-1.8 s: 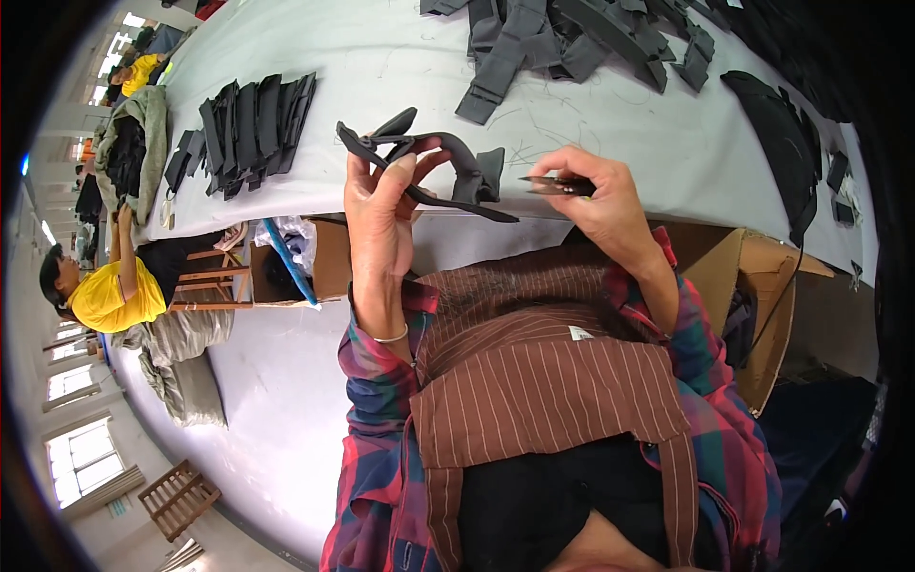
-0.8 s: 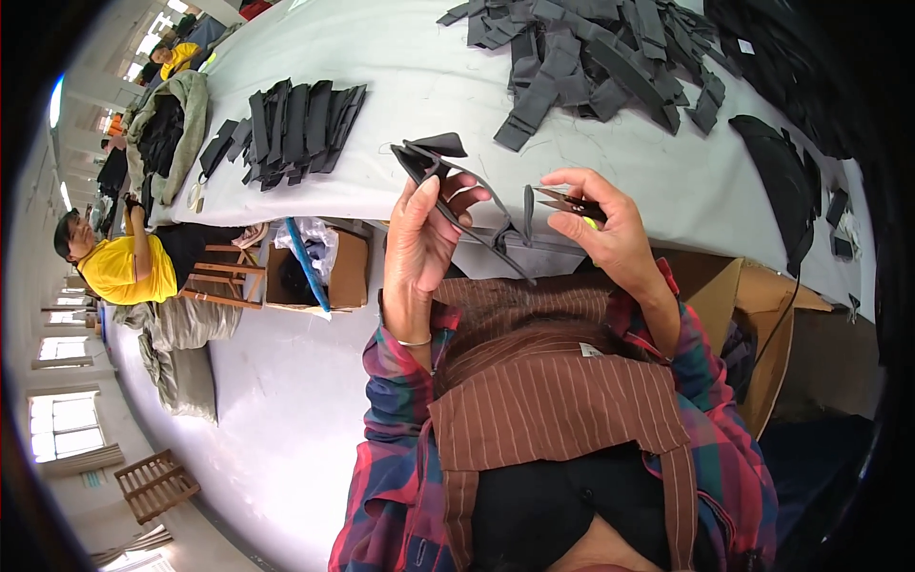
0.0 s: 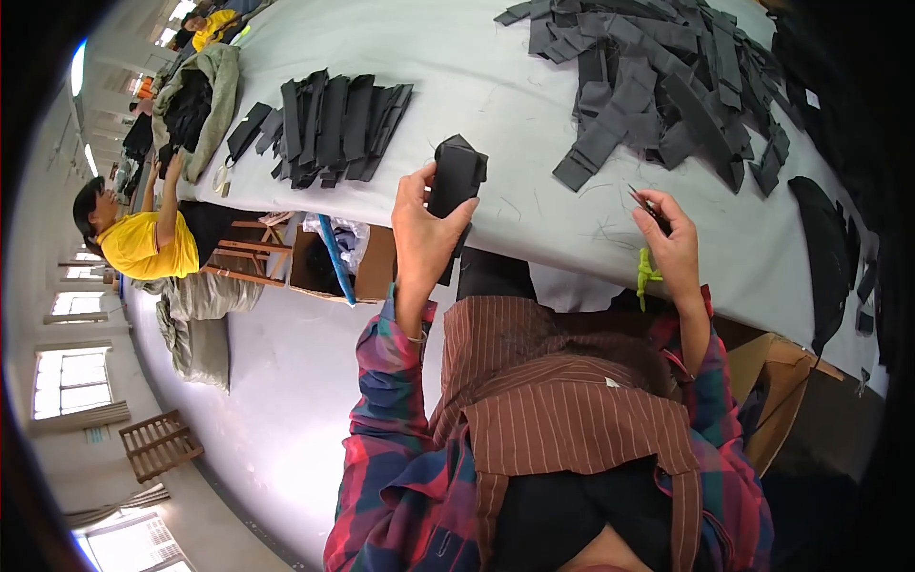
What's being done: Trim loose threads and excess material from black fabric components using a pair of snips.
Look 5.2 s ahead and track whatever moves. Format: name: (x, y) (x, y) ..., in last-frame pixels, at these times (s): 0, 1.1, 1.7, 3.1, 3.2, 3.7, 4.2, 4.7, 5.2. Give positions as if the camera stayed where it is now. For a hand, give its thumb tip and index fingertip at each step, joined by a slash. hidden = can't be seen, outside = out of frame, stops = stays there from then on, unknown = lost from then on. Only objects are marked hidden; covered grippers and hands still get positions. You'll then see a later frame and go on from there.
thread snips with neon green ribbon: (653, 213) (626, 204) (649, 184) (574, 214) (571, 209) (572, 222) (569, 220) (603, 200) (592, 213)
black fabric strap piece: (456, 183) (307, 111) (297, 119) stops
black fabric strap piece: (596, 143) (596, 143) (584, 138) (529, 238) (532, 241) (533, 249) (545, 257) (540, 264) (548, 188)
left hand: (469, 203)/(435, 167) (321, 96)/(292, 83) (577, 156)/(576, 136) (491, 197)/(539, 213) (496, 200)/(542, 217) (498, 208)/(541, 222) (520, 214)/(557, 227) (519, 219)/(556, 232) (529, 229)/(544, 183)
right hand: (634, 214)/(637, 198) (616, 208)/(619, 193) (646, 188)/(644, 178) (565, 218)/(566, 203) (566, 213)/(567, 199) (563, 228)/(564, 212) (562, 228)/(561, 212) (579, 203)/(592, 183) (570, 221)/(560, 237)

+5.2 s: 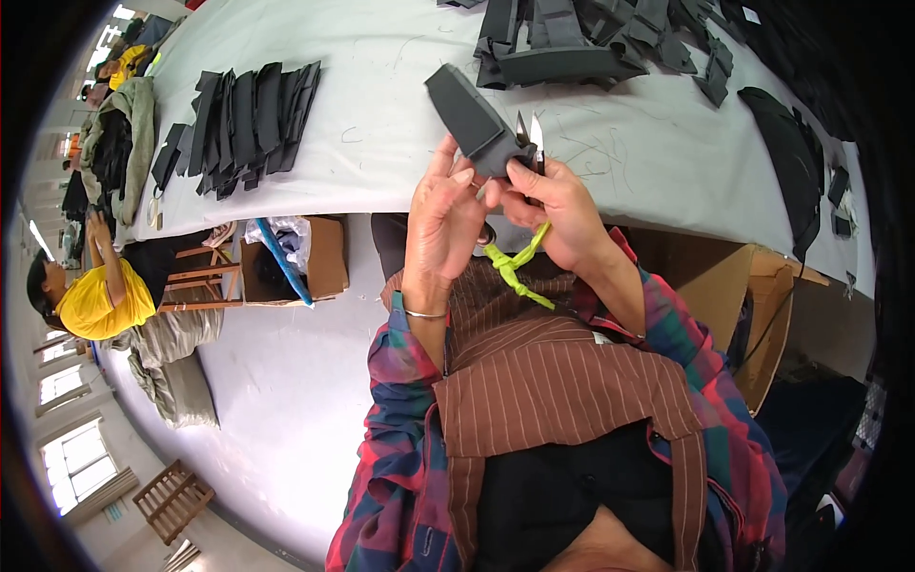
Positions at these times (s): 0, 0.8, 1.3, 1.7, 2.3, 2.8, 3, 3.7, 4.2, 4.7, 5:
thread snips with neon green ribbon: (533, 147) (512, 175) (502, 166) (509, 166) (546, 106) (549, 153) (529, 169) (552, 168) (544, 191) (535, 185) (545, 189)
black fabric strap piece: (476, 124) (410, 147) (429, 148) (435, 142) (501, 168) (464, 175) (469, 174) (471, 182) (468, 185) (497, 189) (500, 182)
left hand: (466, 177)/(474, 127) (451, 168)/(421, 148) (467, 175)/(434, 149) (468, 182)/(438, 148) (494, 211)/(481, 178) (449, 184)/(449, 187) (456, 185)/(454, 187) (455, 185)/(449, 170) (462, 200)/(447, 194) (494, 219)/(481, 188) (499, 217)/(487, 187)
right hand: (511, 161)/(503, 179) (505, 189)/(500, 166) (492, 176)/(496, 160) (502, 184)/(495, 155) (523, 107)/(526, 126) (526, 158)/(524, 137) (521, 181)/(521, 162) (532, 184)/(533, 170) (530, 204)/(519, 175) (520, 204)/(507, 175) (531, 211)/(517, 179)

